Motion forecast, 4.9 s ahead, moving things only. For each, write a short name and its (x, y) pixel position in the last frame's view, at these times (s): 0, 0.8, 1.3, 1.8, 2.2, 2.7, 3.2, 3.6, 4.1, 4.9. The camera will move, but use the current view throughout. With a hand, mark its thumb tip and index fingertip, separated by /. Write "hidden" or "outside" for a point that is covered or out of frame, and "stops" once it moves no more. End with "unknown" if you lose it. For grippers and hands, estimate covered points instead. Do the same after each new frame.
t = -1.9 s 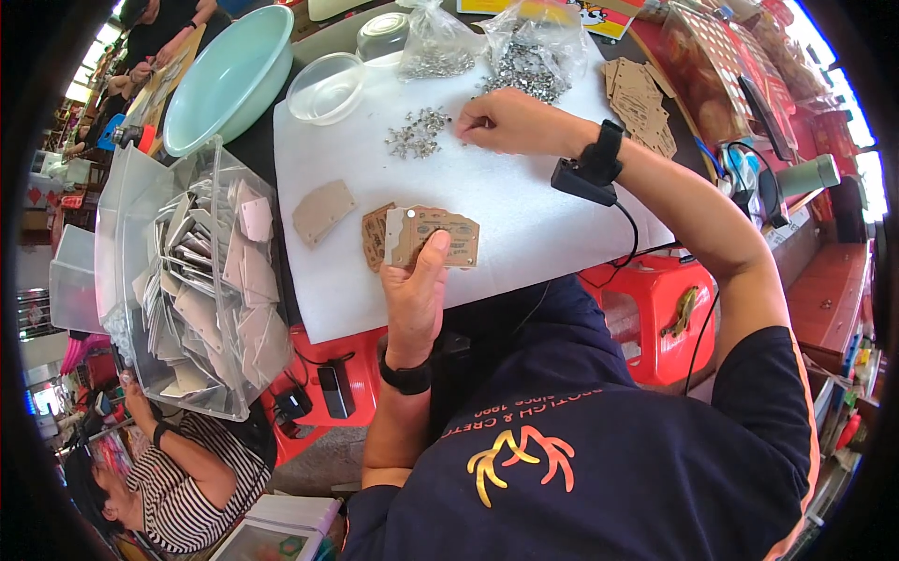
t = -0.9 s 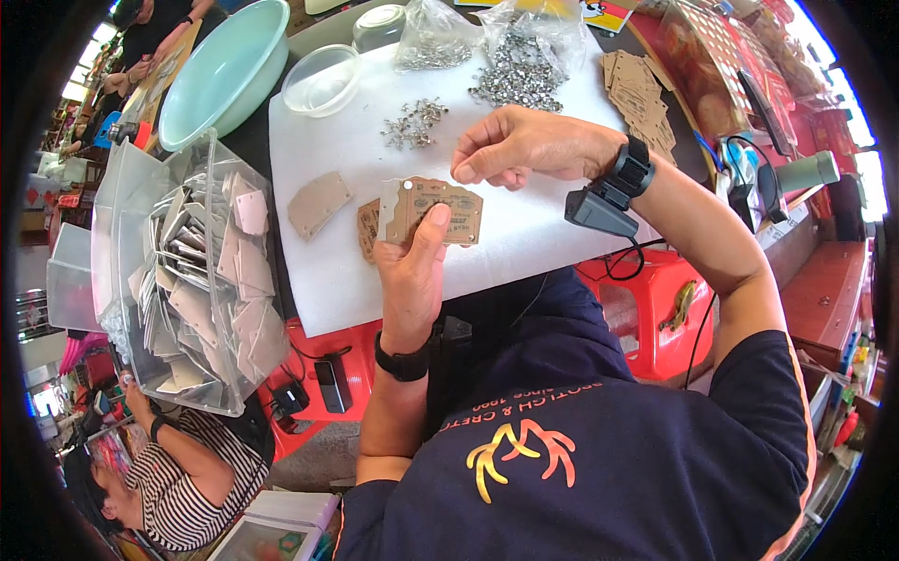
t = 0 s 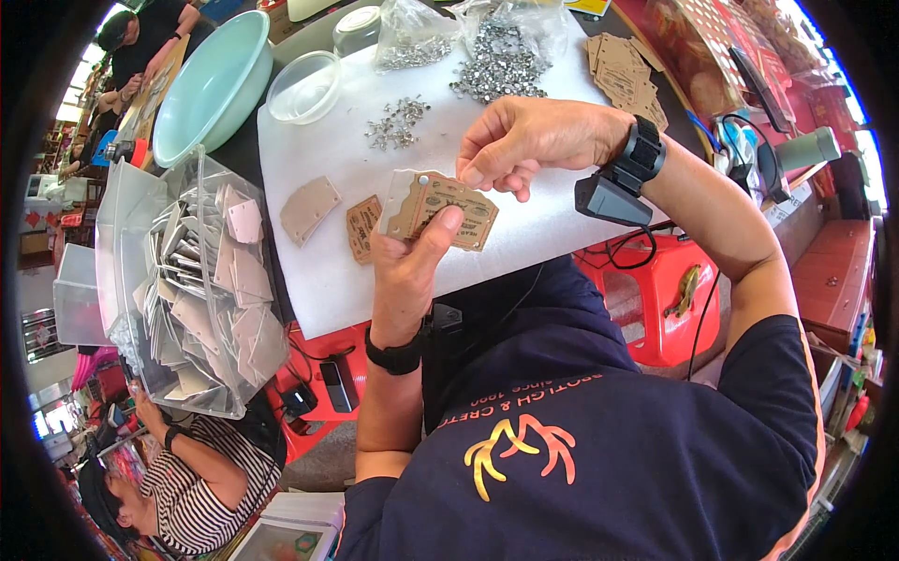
brown printed card with backing plate: (440, 210) (439, 211) (434, 206) (433, 204) (424, 196) (429, 202) (419, 204) (420, 207) (420, 200) (416, 190)
small silver rivet: hidden hidden hidden hidden hidden hidden hidden hidden (441, 148) (445, 168)
left hand: (450, 216)/(441, 182) (450, 214)/(448, 185) (450, 210)/(440, 182) (448, 205)/(441, 182) (436, 199)/(432, 175) (433, 201)/(434, 179) (425, 201)/(422, 180) (425, 202)/(421, 179) (426, 194)/(426, 174) (434, 185)/(429, 166)
right hand: (466, 180)/(472, 188) (473, 180)/(466, 191) (474, 192)/(460, 188) (472, 188)/(459, 188) (461, 181)/(452, 173) (466, 200)/(476, 195) (446, 161)/(469, 180) (452, 125)/(452, 122) (451, 146)/(455, 148) (458, 174)/(459, 170)

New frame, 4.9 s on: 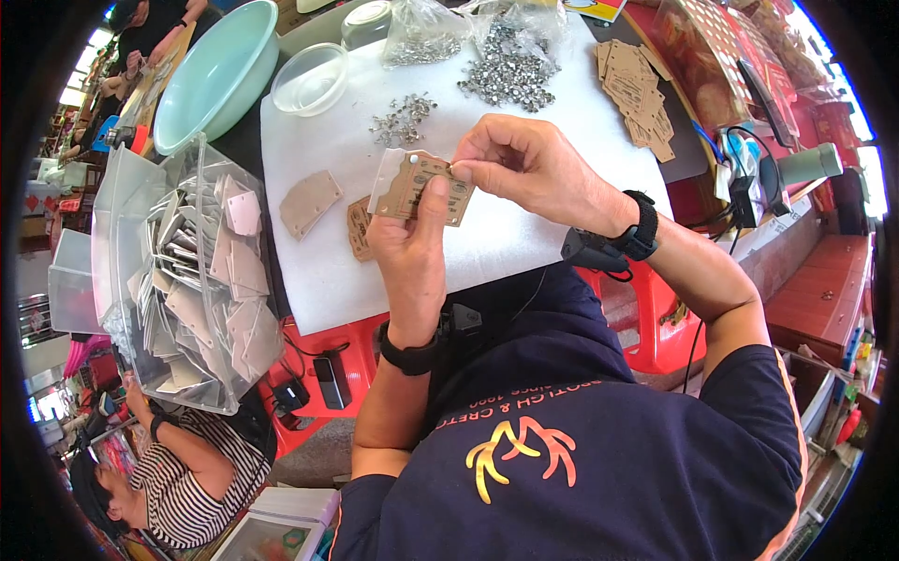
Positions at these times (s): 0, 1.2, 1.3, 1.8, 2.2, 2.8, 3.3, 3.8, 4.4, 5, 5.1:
brown printed card with backing plate: (420, 188) (431, 186) (440, 187) (459, 193) (434, 174) (415, 184) (435, 211) (432, 204) (415, 198) (397, 191) (402, 190)
small silver rivet: (451, 167) (460, 171) (467, 173) (480, 177) (453, 152) (432, 162) hidden hidden (437, 182) hidden hidden
left hand: (439, 183)/(434, 164) (453, 182)/(453, 164) (461, 184)/(461, 167) (473, 190)/(475, 172) (444, 177)/(448, 150) (444, 193)/(435, 162) (464, 234)/(460, 206) (461, 227)/(457, 198) (443, 213)/(440, 188) (428, 193)/(422, 163) (432, 192)/(429, 163)
right hand: (463, 173)/(465, 169) (474, 173)/(472, 167) (479, 178)/(477, 174) (489, 181)/(486, 183) (500, 159)/(483, 169) (471, 176)/(467, 188) (455, 89)/(458, 94) (430, 90)/(432, 86) (457, 128)/(463, 133) (480, 161)/(465, 169) (474, 160)/(460, 170)

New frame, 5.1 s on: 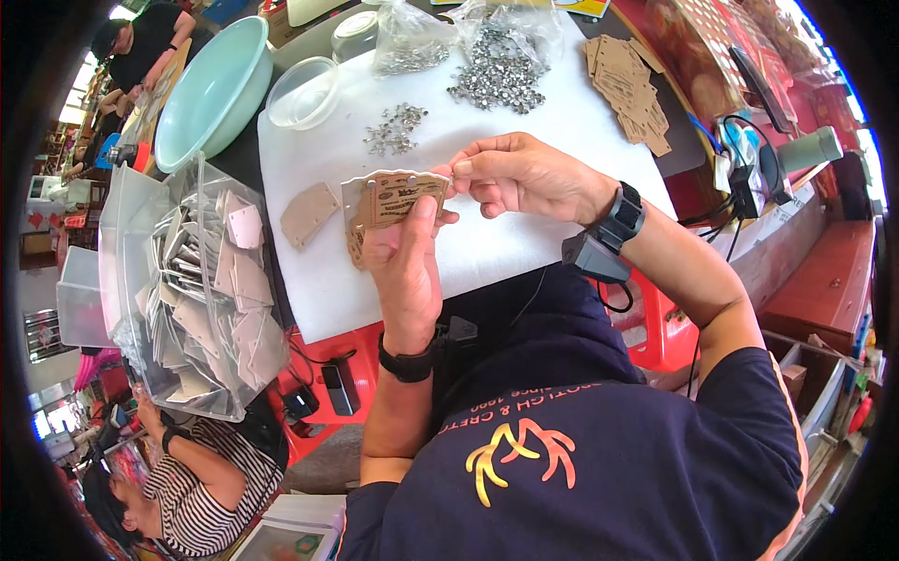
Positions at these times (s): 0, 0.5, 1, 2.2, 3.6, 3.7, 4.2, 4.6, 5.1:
brown printed card with backing plate: (395, 199) (396, 199) (389, 198) (411, 173) (401, 178) (401, 178) (413, 171) (411, 171) (403, 171)
left hand: (424, 200)/(420, 171) (424, 202)/(412, 171) (419, 199)/(412, 169) (431, 186)/(436, 166) (427, 186)/(423, 155) (427, 186)/(423, 157) (435, 179)/(434, 156) (439, 178)/(435, 152) (433, 175)/(427, 152)
right hand: (465, 166)/(452, 177) (462, 179)/(450, 166) (472, 150)/(454, 153) (469, 172)/(450, 170) (467, 163)/(460, 171) (465, 164)/(459, 172) (472, 165)/(462, 178) (472, 162)/(462, 175) (463, 157)/(452, 180)

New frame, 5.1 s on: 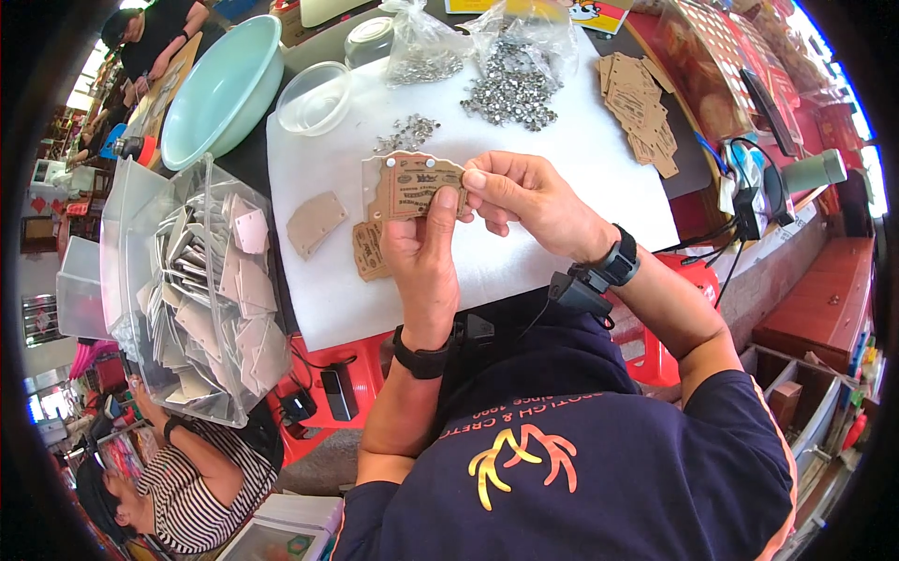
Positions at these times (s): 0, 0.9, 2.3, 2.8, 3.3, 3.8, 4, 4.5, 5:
brown printed card with backing plate: (414, 187) (424, 218) (440, 225) (434, 224) (435, 224) (433, 223) (432, 222) (426, 221) (417, 219)
small silver rivet: (430, 163) (444, 201) hidden hidden hidden hidden hidden hidden hidden
left hand: (444, 191)/(439, 167) (448, 230)/(437, 199) (467, 246)/(462, 212) (459, 242)/(454, 213) (459, 242)/(454, 210) (458, 242)/(454, 213) (457, 242)/(455, 213) (451, 238)/(449, 211) (442, 236)/(432, 200)
right hand: (475, 176)/(463, 197) (483, 177)/(490, 182) (515, 105)/(517, 100) (511, 121)/(508, 115) (505, 116)/(508, 112) (448, 121)/(449, 119) (443, 120)/(448, 116) (460, 119)/(471, 115) (493, 164)/(493, 154)

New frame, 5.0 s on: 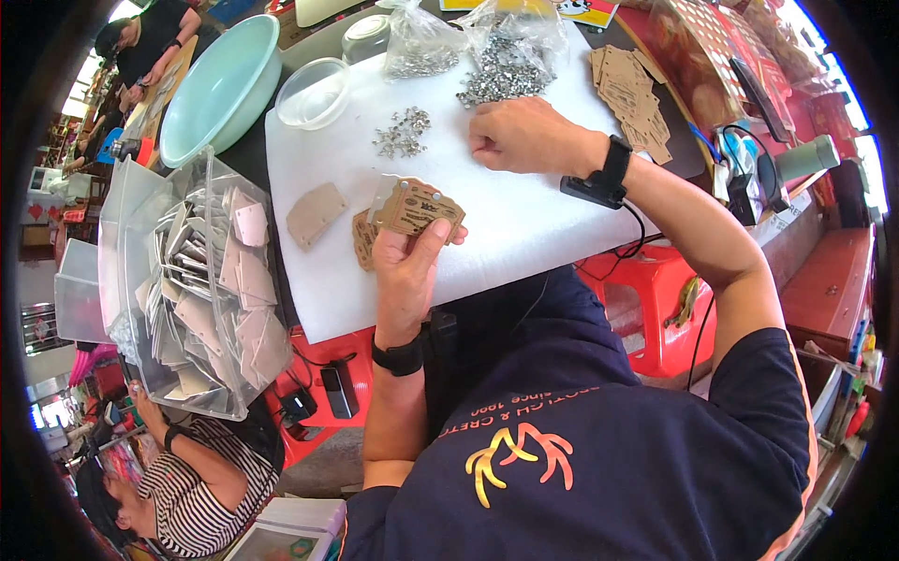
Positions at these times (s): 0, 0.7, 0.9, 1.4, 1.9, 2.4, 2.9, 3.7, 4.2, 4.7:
brown printed card with backing plate: (416, 208) (414, 211) (414, 210) (410, 210) (403, 215) (403, 214) (397, 196) (408, 185) stops
small silver rivet: hidden hidden hidden hidden hidden hidden (406, 175) (420, 160) (416, 160) (424, 164)
small silver rivet: hidden hidden hidden hidden hidden hidden (458, 159) (454, 175) (458, 179) (450, 187)
left hand: (440, 224)/(430, 189) (436, 222)/(426, 191) (436, 223)/(426, 190) (435, 225)/(423, 191) (424, 228)/(417, 202) (425, 226)/(420, 202) (420, 206)/(413, 180) (439, 190)/(415, 158) stops
right hand: (489, 154)/(488, 145) (491, 150)/(495, 149) (480, 155)/(482, 151) (482, 154)/(482, 147) (447, 155)/(446, 150) (445, 164)/(445, 161) (469, 156)/(464, 172) (469, 178)/(471, 168) (472, 183)/(466, 181) (463, 192)/(464, 189)

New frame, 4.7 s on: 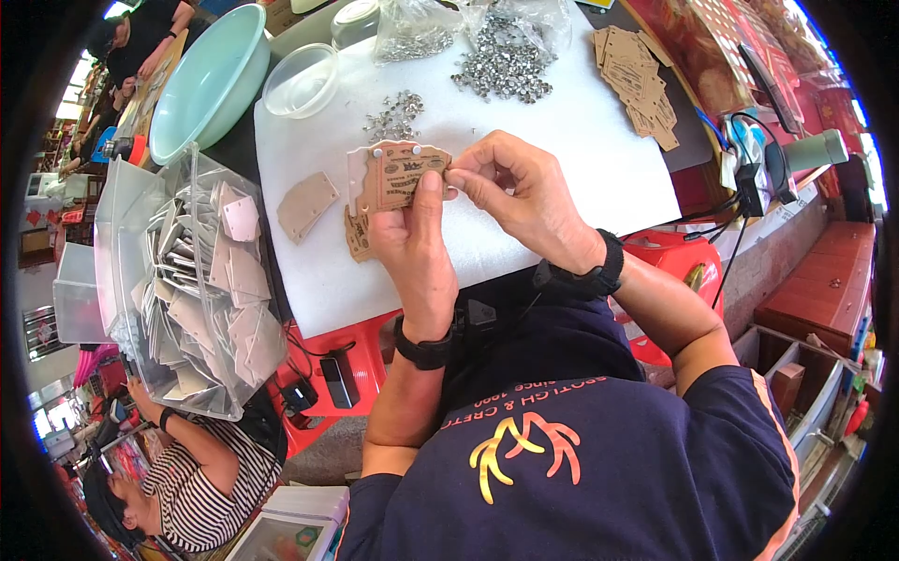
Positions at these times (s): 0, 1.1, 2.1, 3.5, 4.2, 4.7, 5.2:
brown printed card with backing plate: (400, 177) (407, 181) (704, 136) (684, 125) (684, 113) (693, 3) hidden
left hand: (432, 178)/(407, 148) (438, 185)/(417, 153) (489, 203)/(493, 190) (485, 209)/(485, 195) (482, 209)/(484, 196) (479, 209)/(482, 200) (470, 209)/(475, 199)
right hand: (459, 180)/(461, 176) (463, 184)/(464, 174) (723, 155)/(718, 162) (697, 143)/(699, 150) (693, 123)/(700, 125) (727, 11)/(722, 23) outside

